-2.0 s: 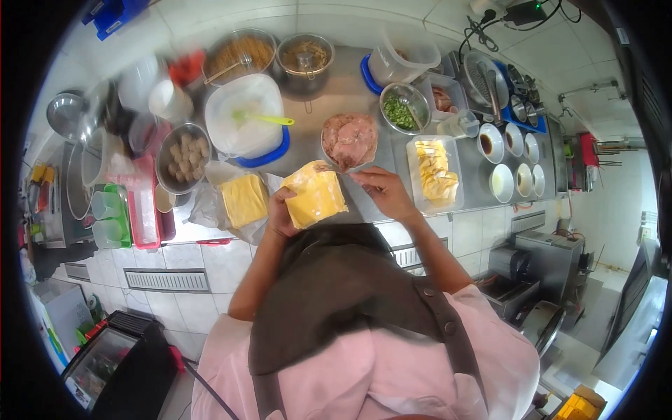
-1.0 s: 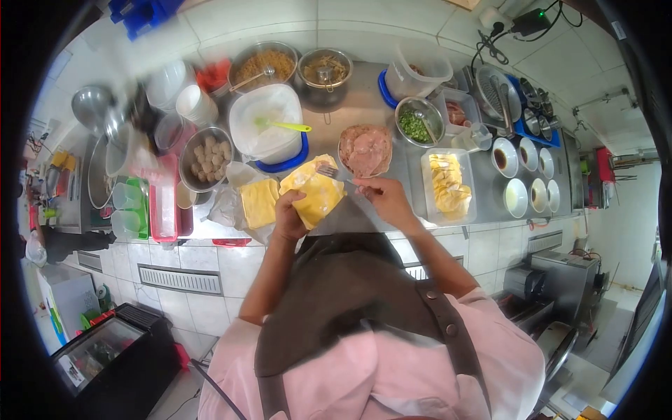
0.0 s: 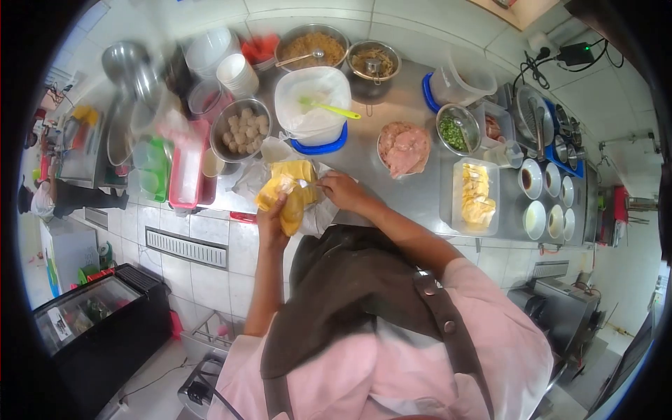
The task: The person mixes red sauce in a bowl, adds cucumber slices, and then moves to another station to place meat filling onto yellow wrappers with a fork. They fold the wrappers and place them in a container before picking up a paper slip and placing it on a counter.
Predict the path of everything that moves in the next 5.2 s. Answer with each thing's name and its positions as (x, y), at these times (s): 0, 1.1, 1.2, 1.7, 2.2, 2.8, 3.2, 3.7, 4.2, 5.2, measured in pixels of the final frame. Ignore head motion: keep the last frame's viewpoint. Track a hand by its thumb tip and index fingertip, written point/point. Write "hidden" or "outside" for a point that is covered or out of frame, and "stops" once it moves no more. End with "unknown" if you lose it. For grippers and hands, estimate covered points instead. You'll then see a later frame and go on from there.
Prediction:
metal fork: (312, 184) (332, 184) (332, 184) (412, 176) (306, 179) (415, 196) (409, 185) (404, 178) (409, 186) (414, 174)
stack of yellow wrappers: (284, 199) (394, 188) (391, 187) (317, 198) (267, 201) (362, 186) (364, 181) (365, 180) (355, 189) (359, 189)
folded yellow wonton: (280, 186) (476, 218) (475, 217) stops
left hand: (283, 194)/(281, 182) (388, 175)/(398, 172) (382, 176)/(395, 172) (298, 194)/(311, 174) (246, 206)/(260, 183) (353, 176)/(370, 172) (357, 172)/(374, 168) (360, 174)/(376, 168) (344, 182)/(363, 175) (340, 181)/(364, 170)
right hand: (326, 189)/(320, 183) (479, 215)/(476, 208) (481, 212)/(478, 208) (418, 197)/(413, 188) (328, 189)/(322, 181) (422, 215)/(418, 202) (411, 208)/(409, 194) (409, 198)/(407, 183) (413, 201)/(406, 190) (429, 195)/(419, 180)

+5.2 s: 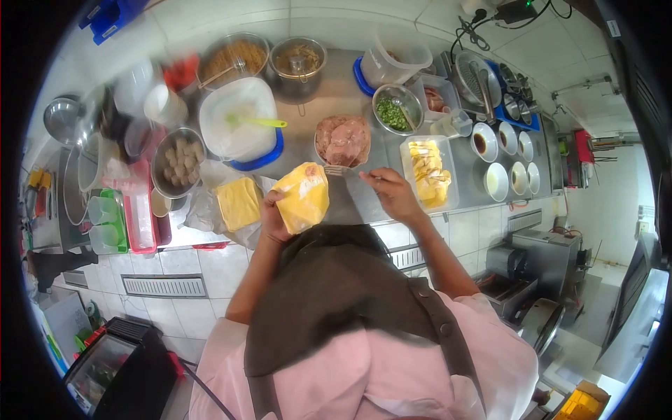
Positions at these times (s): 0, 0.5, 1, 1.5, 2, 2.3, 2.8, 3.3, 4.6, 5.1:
metal fork: (353, 172) (361, 174) (345, 182) (339, 181) (351, 176) (328, 174) (280, 198) (230, 204) hidden hidden
stack of yellow wrappers: (302, 197) (303, 195) (310, 194) (311, 197) (303, 194) (301, 191) (267, 214) (214, 250) (244, 226) (298, 192)
folded yellow wonton: hidden hidden hidden hidden hidden hidden (259, 193) (201, 244) (241, 210) (428, 194)
left hand: (281, 195)/(304, 176) (285, 191)/(305, 175) (296, 188)/(318, 173) (292, 191)/(316, 176) (284, 190)/(304, 172) (283, 188)/(304, 171) (260, 201)/(263, 191) (206, 242)/(202, 228) (229, 227)/(247, 214) (276, 185)/(297, 170)
right hand: (376, 186)/(361, 175) (376, 190)/(368, 180) (362, 190)/(356, 183) (357, 196)/(348, 184) (370, 186)/(360, 178) (354, 188)/(343, 180) (310, 203)/(296, 198) (253, 202)/(245, 197) (268, 218)/(260, 209) (432, 188)/(429, 179)

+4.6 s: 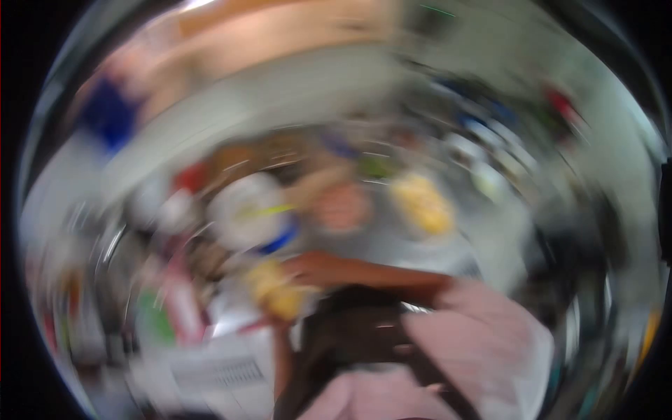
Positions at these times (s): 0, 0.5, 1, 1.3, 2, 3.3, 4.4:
metal fork: hidden hidden (283, 257) (269, 275) (364, 266) (368, 233) (250, 330)
stack of yellow wrappers: (281, 298) (317, 257) (314, 340) (305, 335) (292, 311) (334, 266) (259, 378)
folded yellow wonton: (275, 283) (433, 225) (442, 220) (442, 220) (442, 220) (442, 220) hidden
left hand: (269, 302)/(282, 288) (297, 256)/(312, 240) (289, 348)/(297, 319) (286, 351)/(288, 325) (276, 316)/(287, 294) (326, 273)/(332, 249) (258, 399)/(235, 365)
right hand: (298, 284)/(290, 278) (435, 219)/(430, 212) (383, 239)/(374, 237) (297, 268)/(292, 265) (379, 261)/(372, 250) (382, 228)/(373, 227) (273, 317)/(253, 332)

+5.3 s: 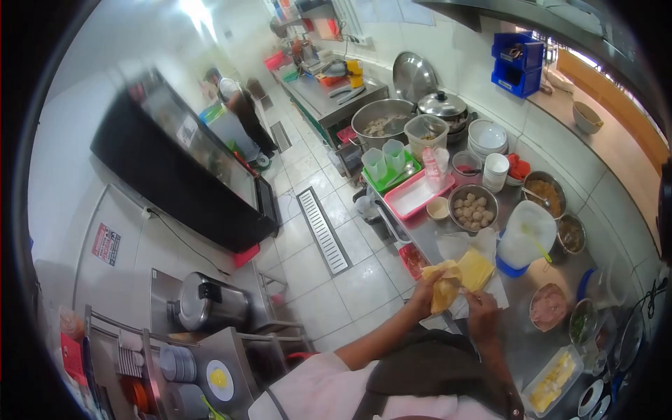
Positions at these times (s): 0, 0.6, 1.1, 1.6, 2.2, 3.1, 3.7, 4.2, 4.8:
metal fork: (465, 291) (473, 295) (478, 272) (481, 273) (481, 273) (481, 273) (510, 310) (538, 334) (539, 323)
stack of yellow wrappers: (443, 288) (429, 277) (431, 279) (481, 313) (509, 335) (458, 251) (474, 302) (514, 308) (513, 310)
folded yellow wonton: (444, 274) (429, 266) (430, 269) (480, 298) (512, 325) (546, 391) stops
left hand: (443, 270)/(451, 269) (431, 266)/(433, 262) (435, 270)/(436, 263) (484, 299)/(493, 296) (521, 312)/(528, 327) (439, 239)/(461, 231) (468, 292)/(480, 291) (515, 302)/(523, 306) (513, 305)/(523, 307)
right hand: (472, 300)/(468, 290) (476, 302)/(472, 293) (486, 282)/(483, 277) (490, 309)/(494, 305) (530, 342)/(535, 338) (497, 303)/(499, 294) (506, 330)/(509, 320) (529, 353)/(534, 345) (536, 339)/(537, 336)

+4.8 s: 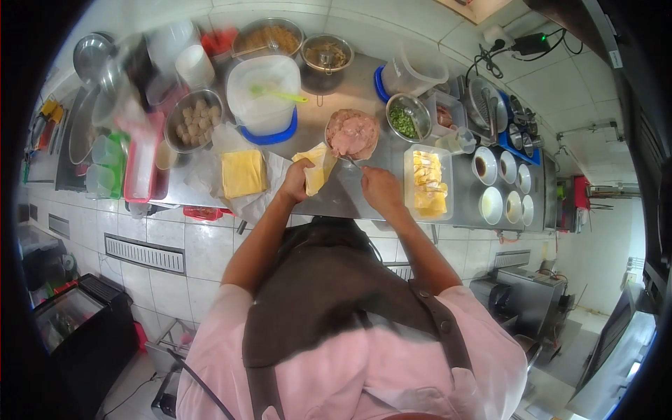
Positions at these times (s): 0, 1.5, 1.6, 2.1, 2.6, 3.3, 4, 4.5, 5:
metal fork: (354, 163) (330, 160) (356, 161) (356, 167) (350, 175) (353, 172) (346, 170) (301, 174) (267, 175)
stack of yellow wrappers: (316, 168) (277, 182) (276, 182) (314, 176) (315, 177) (320, 176) (298, 180) (275, 181) (215, 209)
folded yellow wonton: hidden hidden hidden hidden hidden hidden hidden (276, 170) (212, 200)
left hand: (311, 164)/(325, 156) (256, 186)/(276, 163) (256, 186)/(275, 163) (302, 170)/(324, 157) (302, 169)/(323, 157) (305, 170)/(327, 159) (281, 179)/(304, 162) (257, 176)/(276, 163) (217, 201)/(212, 190)
right hand: (366, 177)/(365, 172) (356, 176)/(347, 165) (372, 175)/(364, 166) (364, 181)/(360, 172) (363, 184)/(357, 177) (364, 185)/(358, 174) (370, 187)/(359, 173) (329, 186)/(314, 175) (290, 186)/(278, 178)

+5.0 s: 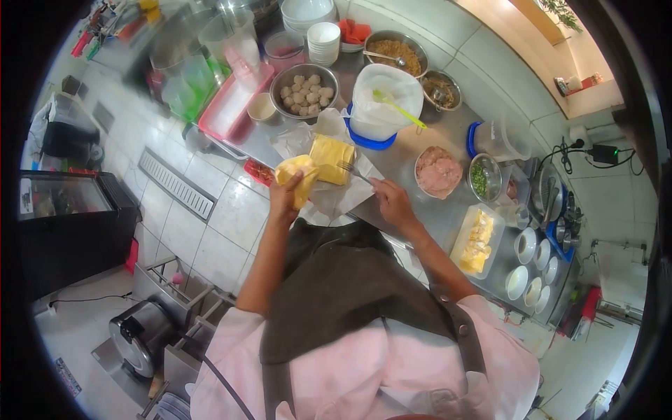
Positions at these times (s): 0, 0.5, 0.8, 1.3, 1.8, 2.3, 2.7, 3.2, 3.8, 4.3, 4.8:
stack of yellow wrappers: (297, 180) (354, 195) (402, 202) (423, 206) (421, 209) (398, 205) (407, 212) (394, 220) (395, 236) (390, 232) (385, 229)
folded yellow wonton: (298, 170) (362, 186) (441, 219) (474, 255) stops
white paper slip: hidden hidden hidden hidden hidden hidden (651, 171) (627, 170) (614, 226) (544, 372) outside
left hand: (305, 174)/(301, 162) (343, 175)/(362, 176) (400, 191)/(411, 196) (423, 198)/(430, 195) (422, 205)/(430, 203) (394, 201)/(405, 195) (404, 210)/(412, 203) (392, 218)/(400, 208) (394, 231)/(403, 225) (314, 182)/(320, 168) (416, 252)/(419, 247)
right hand: (376, 192)/(369, 181) (372, 191)/(377, 187) (448, 228)/(454, 221) (485, 257)/(484, 244) unknown

